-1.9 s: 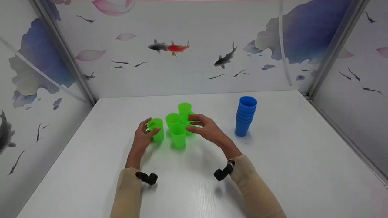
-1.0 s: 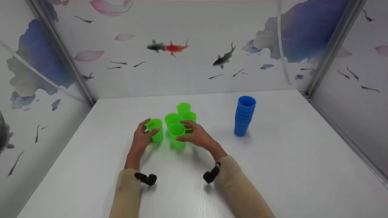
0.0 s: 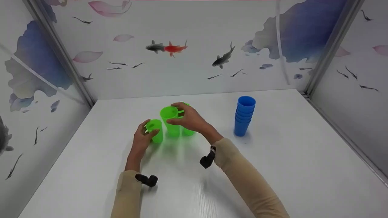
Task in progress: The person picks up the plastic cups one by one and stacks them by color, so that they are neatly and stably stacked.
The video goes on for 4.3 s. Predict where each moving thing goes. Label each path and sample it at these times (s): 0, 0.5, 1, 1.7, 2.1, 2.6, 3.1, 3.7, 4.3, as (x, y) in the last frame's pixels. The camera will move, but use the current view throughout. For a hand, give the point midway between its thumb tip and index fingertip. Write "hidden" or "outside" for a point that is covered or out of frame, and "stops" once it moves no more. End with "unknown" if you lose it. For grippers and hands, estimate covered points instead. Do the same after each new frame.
green plastic cup: (171, 119) (153, 112) (155, 128) stops
green plastic cup: (189, 128) (189, 128) (189, 128) (189, 128) (189, 128) (189, 128) (188, 123) (190, 120) (185, 110)
right hand: (173, 115) (156, 106) (154, 115) (186, 110) (193, 114) (193, 116) (193, 118) (193, 114) (187, 106)

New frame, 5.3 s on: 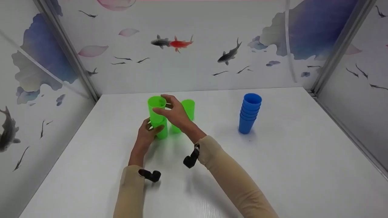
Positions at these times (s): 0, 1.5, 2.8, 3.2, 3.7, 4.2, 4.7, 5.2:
green plastic cup: (158, 109) (159, 120) (159, 120) (159, 120) hidden hidden hidden hidden
green plastic cup: (176, 127) (179, 123) (174, 101) (159, 103) (157, 111) (158, 117) stops
right hand: (162, 103) (180, 114) (176, 96) (164, 98) (160, 105) (173, 102) (190, 101) (194, 104)

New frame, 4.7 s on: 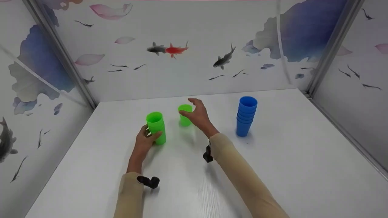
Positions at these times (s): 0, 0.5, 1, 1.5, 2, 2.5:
green plastic cup: (186, 115) (186, 115) (184, 114) (184, 112) (172, 102) (155, 102)
right hand: (187, 106) (191, 109) (190, 110) (188, 107) (175, 99) (159, 98)

